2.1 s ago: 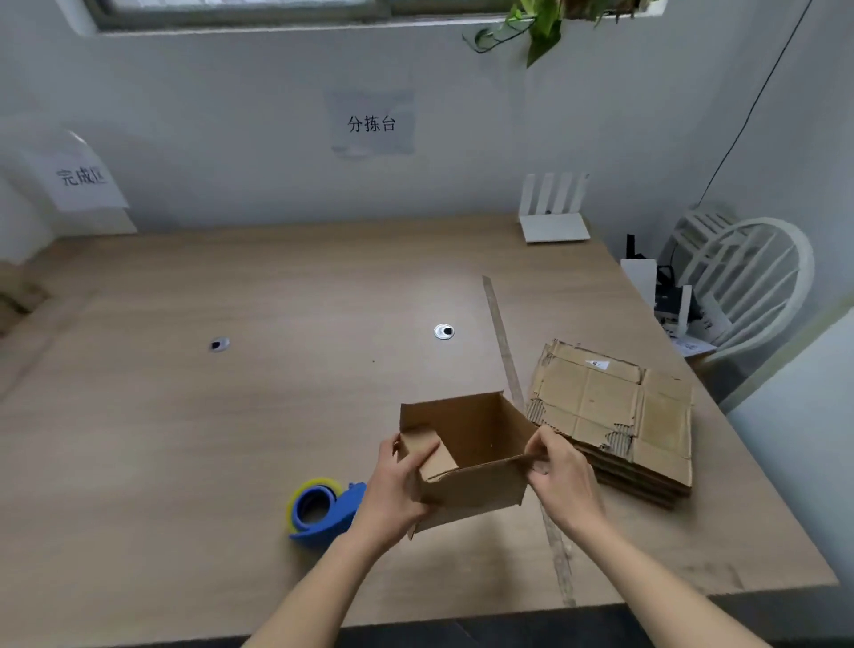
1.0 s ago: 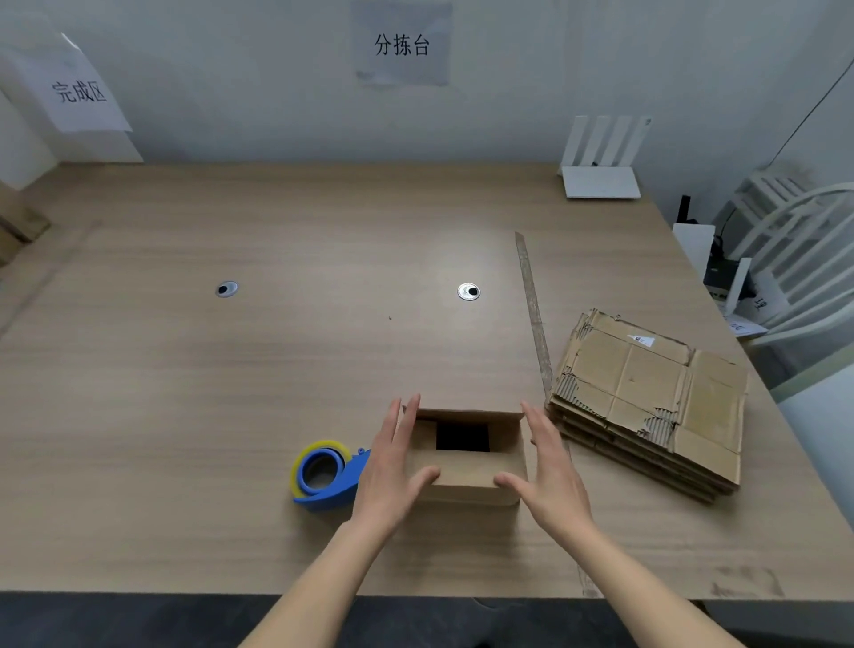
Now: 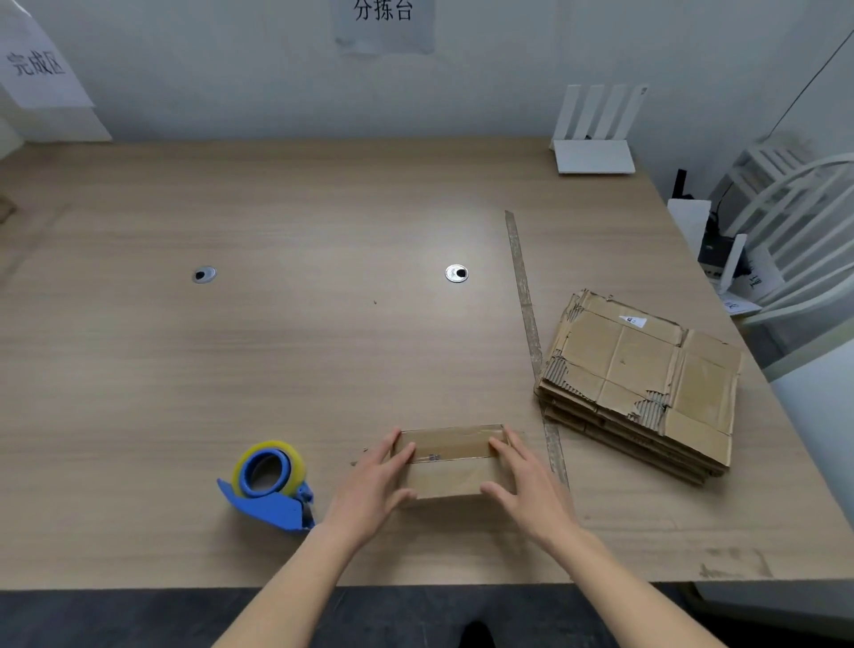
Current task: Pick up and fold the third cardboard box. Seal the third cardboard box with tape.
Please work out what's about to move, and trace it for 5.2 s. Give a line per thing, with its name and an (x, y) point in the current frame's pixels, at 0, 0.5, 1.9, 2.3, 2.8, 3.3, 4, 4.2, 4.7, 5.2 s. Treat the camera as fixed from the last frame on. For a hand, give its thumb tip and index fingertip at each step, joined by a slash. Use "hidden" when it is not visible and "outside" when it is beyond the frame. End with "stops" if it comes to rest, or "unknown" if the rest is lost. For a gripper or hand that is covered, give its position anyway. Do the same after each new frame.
small brown cardboard box: (451, 462) (425, 470) (607, 391) stops
blue tape dispenser with yellow roll: (270, 488) (265, 496) (486, 435) (493, 422) (473, 422) (445, 436) (486, 432) (490, 433) (495, 438) (493, 442)
left hand: (416, 489)/(412, 436) (309, 500)/(298, 438) (465, 437)/(468, 407) (467, 431)/(468, 404) (464, 432)/(466, 404) (449, 437)/(432, 424) (496, 438)/(472, 424) (499, 438)/(474, 424) (510, 442)/(483, 428) (511, 443)/(486, 428)
right hand: (481, 479)/(492, 429) (474, 478)/(490, 429) (486, 440)/(466, 439) (495, 440)/(471, 450) (480, 447)/(474, 448) (494, 440)/(491, 448) (549, 442)/(538, 457) (554, 443)/(545, 455) (557, 453)/(550, 464) (540, 446)/(549, 454)

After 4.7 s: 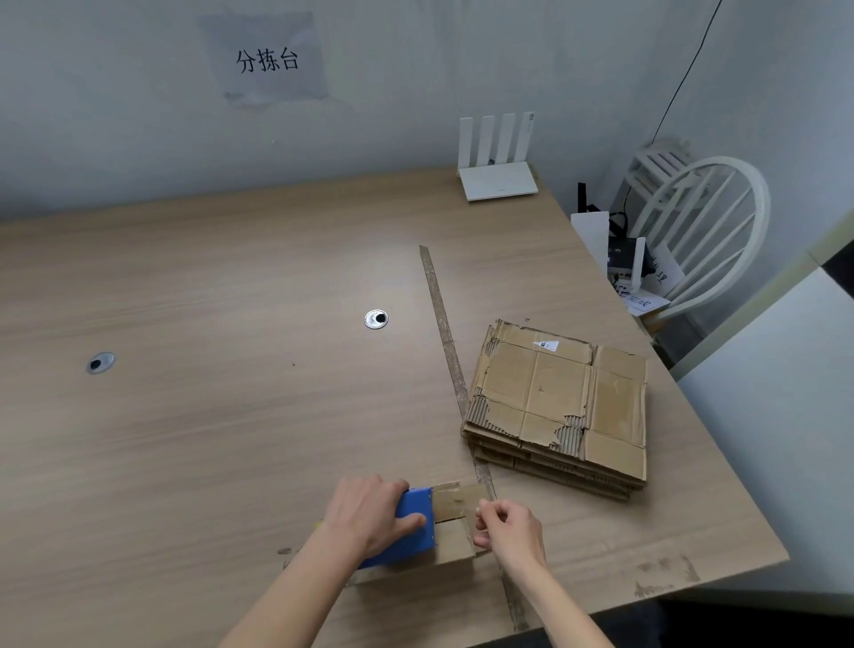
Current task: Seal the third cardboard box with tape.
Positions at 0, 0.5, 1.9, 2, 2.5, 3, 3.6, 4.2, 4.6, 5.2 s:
small brown cardboard box: (424, 532) (424, 532) (332, 565) (333, 566) (342, 569) (352, 546) (358, 529) (333, 504) (347, 491) (340, 488)
blue tape dispenser with yellow roll: (392, 528) (393, 530) (277, 581) (271, 589) (277, 596) (240, 554) (226, 549) stops
left hand: (426, 509)/(403, 495) (427, 511)/(405, 495) (308, 558)/(311, 521) (302, 566)/(306, 529) (315, 570)/(299, 554) (274, 569)/(258, 514) (350, 521)/(349, 529) (355, 528)/(338, 484) (365, 519)/(343, 471) (280, 534)/(238, 494)
right hand: (483, 502)/(477, 516) (465, 499)/(478, 503) (449, 509)/(458, 515) (449, 509)/(458, 515) (446, 509)/(456, 514) (449, 501)/(458, 504) (448, 499)/(455, 501) (377, 471)/(380, 428) (380, 497)/(381, 452) (369, 480)/(369, 441)

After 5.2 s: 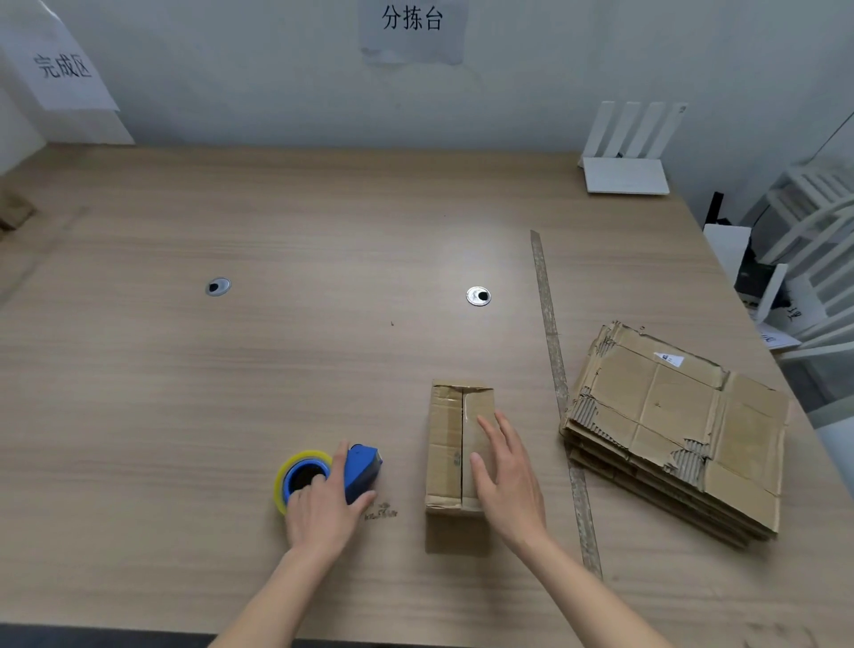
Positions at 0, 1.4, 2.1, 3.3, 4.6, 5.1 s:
small brown cardboard box: (460, 454) (463, 455) (463, 455) (456, 445) (451, 440) (510, 455)
blue tape dispenser with yellow roll: (327, 480) (388, 467) (373, 495) (369, 493) (323, 481) (316, 487)
left hand: (373, 485)/(338, 436) (404, 492)/(408, 423) (407, 490)/(397, 455) (404, 493)/(398, 455) (352, 523)/(337, 464) (462, 497)/(485, 412)
right hand: (474, 454)/(478, 415) (428, 446)/(421, 445) (507, 501)/(503, 513) (461, 483)/(492, 458) (450, 509)/(487, 432) (569, 494)/(511, 413)

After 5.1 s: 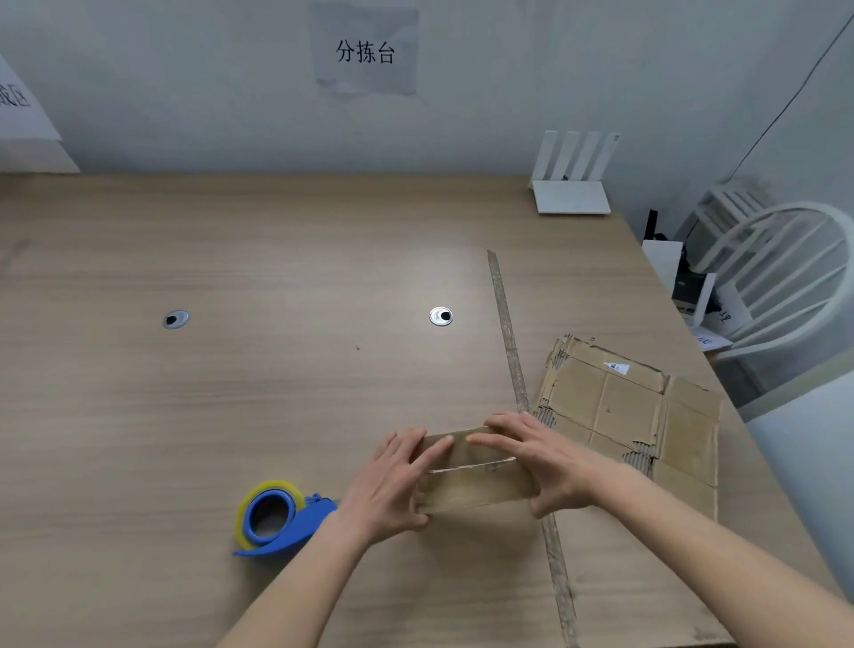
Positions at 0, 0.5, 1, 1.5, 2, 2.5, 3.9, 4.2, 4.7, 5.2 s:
small brown cardboard box: (472, 472) (436, 456) (428, 463) (425, 468) (427, 468) (427, 468) (429, 467) (425, 464) (426, 465) (433, 464)
blue tape dispenser with yellow roll: (283, 521) (283, 521) (283, 521) (290, 519) (318, 498) (369, 515) (358, 533) (340, 537) (354, 536) (356, 529)
left hand: (430, 516)/(448, 432) (456, 526)/(405, 458) (414, 511)/(397, 461) (330, 534)/(303, 480) (348, 511)/(336, 465) (398, 505)/(382, 459) (385, 519)/(369, 495) (367, 522)/(349, 500) (392, 515)/(364, 511) (402, 497)/(376, 495)
right hand: (530, 504)/(472, 431) (462, 476)/(474, 433) (445, 479)/(439, 441) (439, 481)/(428, 446) (363, 476)/(360, 440) (413, 479)/(409, 482) (446, 497)/(461, 449) (445, 495)/(459, 448) (449, 494)/(461, 447) (451, 502)/(466, 452)

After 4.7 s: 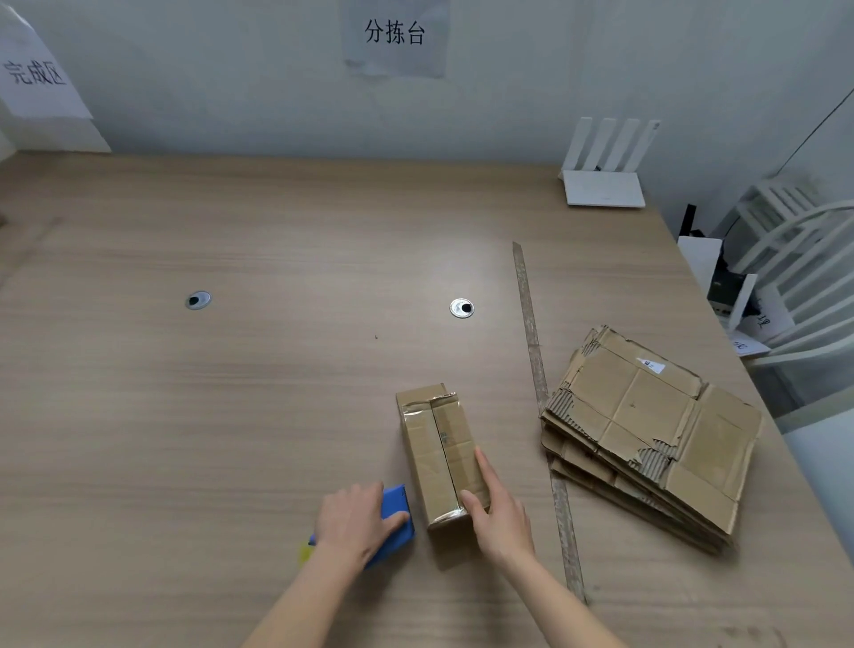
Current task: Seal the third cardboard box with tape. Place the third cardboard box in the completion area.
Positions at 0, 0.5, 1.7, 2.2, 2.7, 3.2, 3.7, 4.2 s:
small brown cardboard box: (442, 460) (449, 460) (430, 457) (430, 334) outside hidden hidden outside
blue tape dispenser with yellow roll: (366, 528) (368, 521) (307, 512) (351, 491) stops
left hand: (405, 508)/(377, 503) (415, 491)/(389, 487) (394, 495)/(371, 471) (433, 369)/(387, 292) (248, 220)/(194, 36) outside outside outside
right hand: (464, 491)/(478, 444) (466, 499)/(484, 449) (415, 510)/(480, 439) (459, 287)/(475, 280) outside outside outside outside

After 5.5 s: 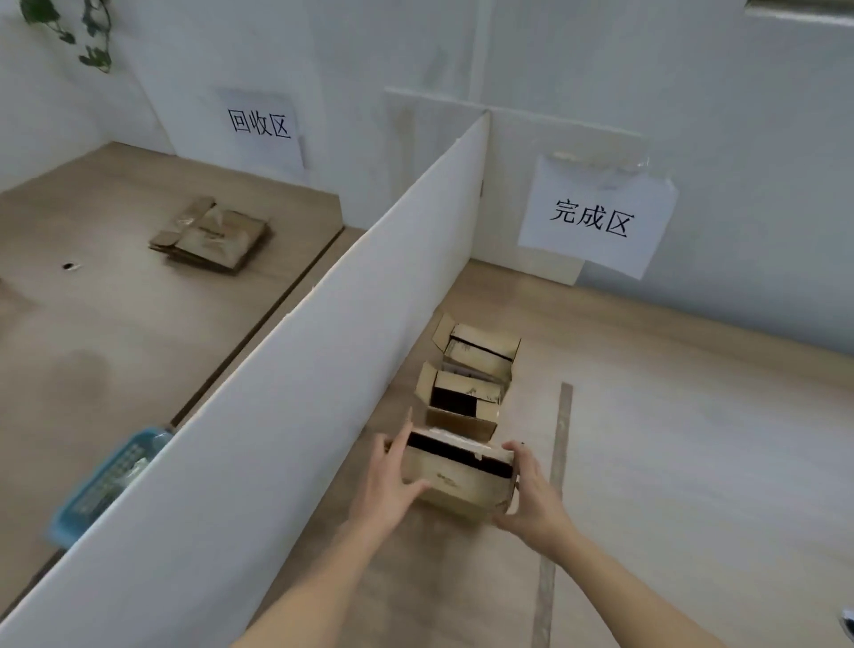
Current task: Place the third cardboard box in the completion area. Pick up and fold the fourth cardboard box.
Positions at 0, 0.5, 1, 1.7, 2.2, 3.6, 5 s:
small brown cardboard box: (459, 472) (460, 454) (513, 575) hidden hidden hidden hidden
left hand: (431, 480)/(409, 415) (436, 448)/(420, 406) outside/(835, 386) unknown
right hand: (486, 519)/(502, 447) (497, 483)/(508, 425) outside unknown

